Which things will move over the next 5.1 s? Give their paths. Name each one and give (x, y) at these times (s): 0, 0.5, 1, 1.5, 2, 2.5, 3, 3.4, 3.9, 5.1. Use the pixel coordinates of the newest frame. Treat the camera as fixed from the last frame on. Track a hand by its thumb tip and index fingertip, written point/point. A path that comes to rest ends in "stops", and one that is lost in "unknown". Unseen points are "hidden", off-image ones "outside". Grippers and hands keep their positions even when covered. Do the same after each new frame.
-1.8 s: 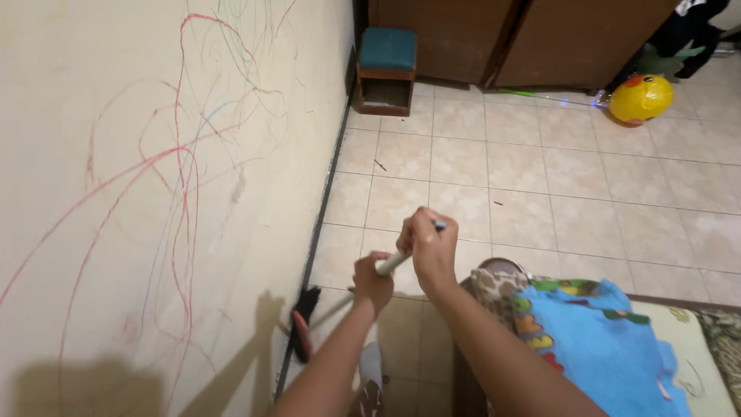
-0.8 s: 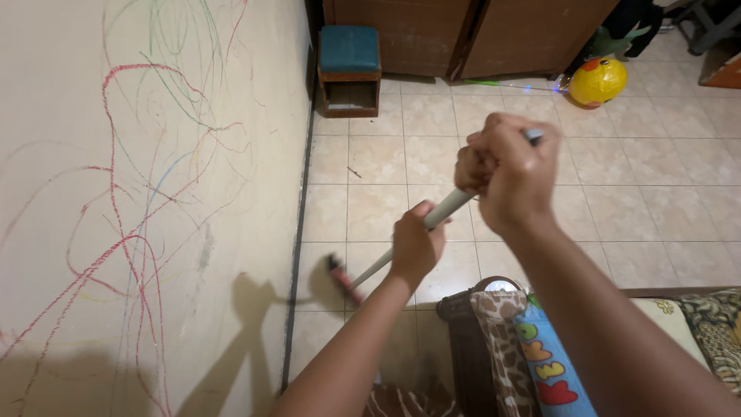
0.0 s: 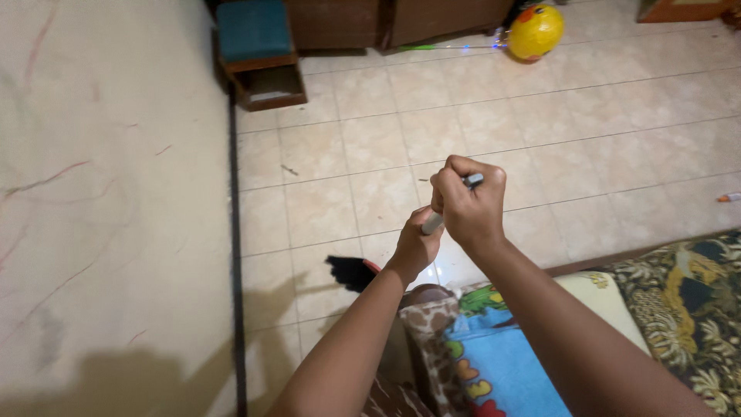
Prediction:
broom with gray handle and black bristles: (411, 242) (435, 204) (268, 224) (328, 212) (231, 187) (293, 174) (263, 69) (286, 124) (327, 21) (240, 36)
left hand: (444, 222)/(446, 212) (456, 200)/(460, 200) (302, 212)/(306, 203) (374, 212)/(379, 207) (285, 183)/(289, 176) (335, 176)/(344, 170) (295, 86)/(300, 85) (316, 142)/(319, 141) (349, 49)/(351, 61) (277, 65)/(282, 71)
right hand: (446, 174)/(450, 198) (436, 142)/(450, 165) (303, 162)/(313, 184) (325, 169)/(332, 188) (269, 130)/(268, 153) (287, 133)/(294, 149) outside/(261, 13) (304, 63)/(306, 78) outside outside

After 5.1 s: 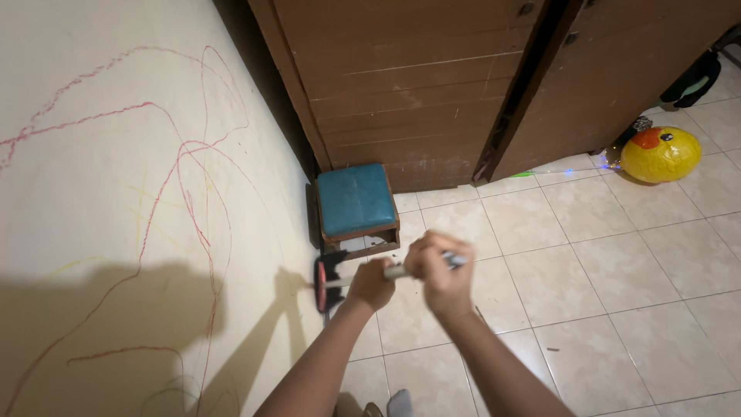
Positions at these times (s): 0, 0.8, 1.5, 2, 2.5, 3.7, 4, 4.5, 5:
broom with gray handle and black bristles: (368, 277) (379, 273) (431, 259) (466, 300) (526, 270) (589, 308) (487, 289) (566, 215) (480, 159)
left hand: (394, 271)/(399, 275) (400, 268)/(405, 267) (461, 256)/(460, 264) (495, 306)/(493, 311) (541, 271)/(541, 279) (610, 315)/(599, 324) (499, 291)/(501, 287) (593, 246)/(588, 247) (493, 180)/(495, 184)
right hand: (428, 250)/(425, 271) (439, 242)/(441, 260) (526, 234)/(528, 257) (524, 279)/(517, 300) (622, 249)/(624, 272) outside (601, 267)/(610, 289) (604, 183)/(609, 198) (562, 113)/(566, 128)

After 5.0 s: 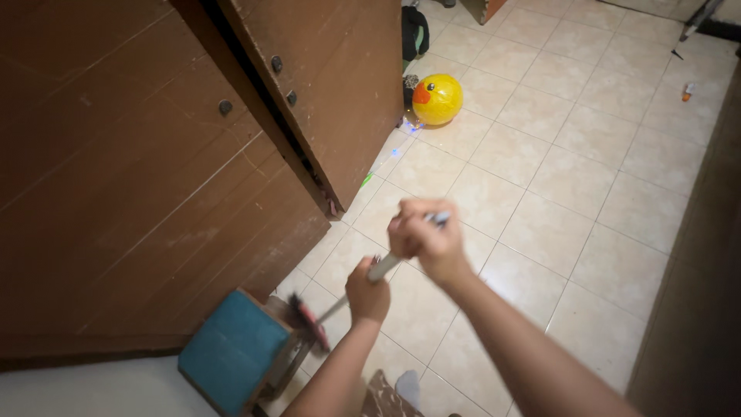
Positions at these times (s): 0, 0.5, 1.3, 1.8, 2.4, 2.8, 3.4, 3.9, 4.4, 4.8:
broom with gray handle and black bristles: (359, 287) (403, 231) (306, 215) (404, 165) (369, 200) (435, 164) (414, 190) (464, 178) (572, 198) (547, 333)
left hand: (379, 266)/(382, 265) (435, 237)/(428, 234) (314, 218)/(313, 210) (421, 168)/(420, 175) (380, 197)/(381, 199) (457, 172)/(462, 171) (438, 196)/(440, 202) (497, 194)/(491, 187) (594, 240)/(600, 253) (554, 387)/(552, 397)
right hand: (407, 225)/(424, 241) (382, 228)/(407, 240) (312, 162)/(322, 170) (428, 125)/(433, 138) (409, 133)/(416, 143) (461, 117)/(465, 131) (474, 96)/(484, 109) (486, 138)/(491, 155) outside/(729, 155) (725, 254)/(668, 268)

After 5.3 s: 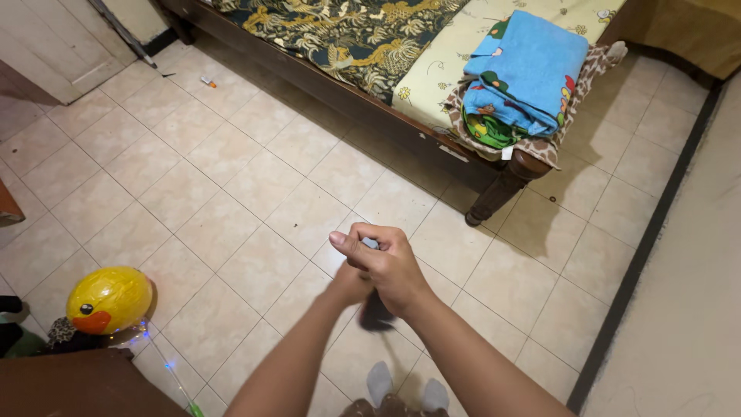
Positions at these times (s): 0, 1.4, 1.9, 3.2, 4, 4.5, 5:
broom with gray handle and black bristles: (373, 290) (405, 196) (537, 107) (438, 56) (342, 10) (312, 48) (343, 24)
left hand: (386, 271)/(382, 258) (397, 211)/(406, 198) (529, 142)/(529, 130) (453, 76)/(451, 76) (363, 49)/(361, 48) (330, 82)/(330, 86) (369, 49)/(372, 49)
right hand: (338, 240)/(363, 266) (431, 161)/(435, 193) outside/(575, 56) outside/(430, 12) outside outside outside

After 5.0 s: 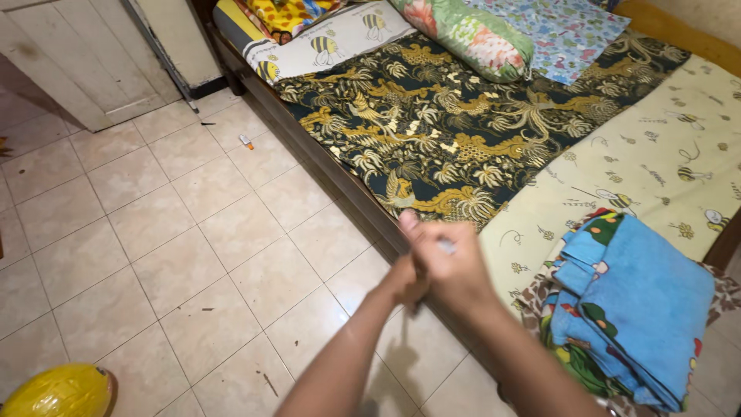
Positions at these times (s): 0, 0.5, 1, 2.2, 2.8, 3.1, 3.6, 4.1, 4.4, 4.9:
broom with gray handle and black bristles: (417, 278) (339, 277) (369, 158) (262, 253) (295, 282) (244, 265) (253, 390) (159, 329) (61, 337) outside
left hand: (438, 271)/(440, 265) (348, 280)/(352, 278) (378, 173)/(373, 176) (253, 217)/(269, 237) (284, 261)/(280, 260) (251, 244)/(254, 246) (236, 364)/(224, 382) (177, 297)/(175, 288) (105, 313)/(91, 305) outside
right hand: (410, 218)/(421, 269) (340, 213)/(358, 254) (357, 66)/(377, 115) (162, 103)/(217, 114) (215, 238)/(260, 234) (201, 233)/(250, 230) (155, 310)/(204, 305) (85, 310)/(140, 310) outside (54, 409)/(88, 401)

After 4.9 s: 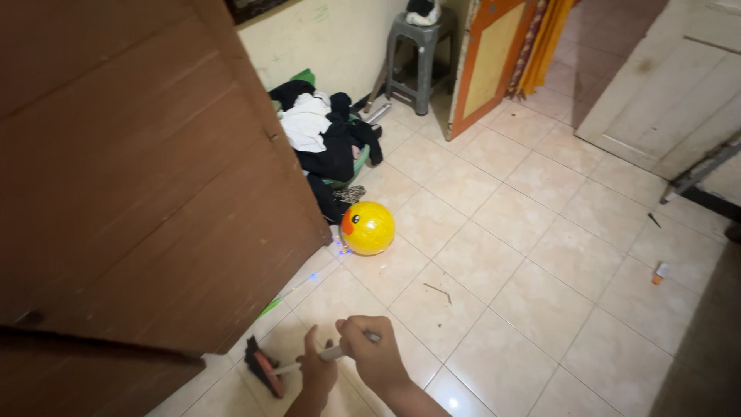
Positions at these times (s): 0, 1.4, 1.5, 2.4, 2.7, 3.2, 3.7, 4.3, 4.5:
broom with gray handle and black bristles: (313, 360) (437, 150) (432, 157) (434, 167) (451, 154) (471, 120) (443, 99) stops
yellow duck balloon on a light-up stick: (367, 228) (367, 228) (367, 228) (367, 222) (372, 168) (342, 25) (258, 38) (327, 27) (332, 39)
left hand: (334, 340)/(318, 325) (406, 202)/(398, 187) (383, 219)/(372, 202) (371, 231)/(377, 203) (375, 182)/(376, 149) (351, 40)/(310, 10) (278, 30)/(242, 65) (317, 57)/(279, 75) (370, 90)/(349, 66)
right hand: (350, 326)/(357, 347) (428, 132)/(432, 140) (423, 144)/(428, 150) (426, 153)/(430, 164) (439, 153)/(439, 163) (442, 143)/(446, 156) (421, 116)/(425, 130) (419, 113)/(421, 128) (419, 110)/(422, 124)

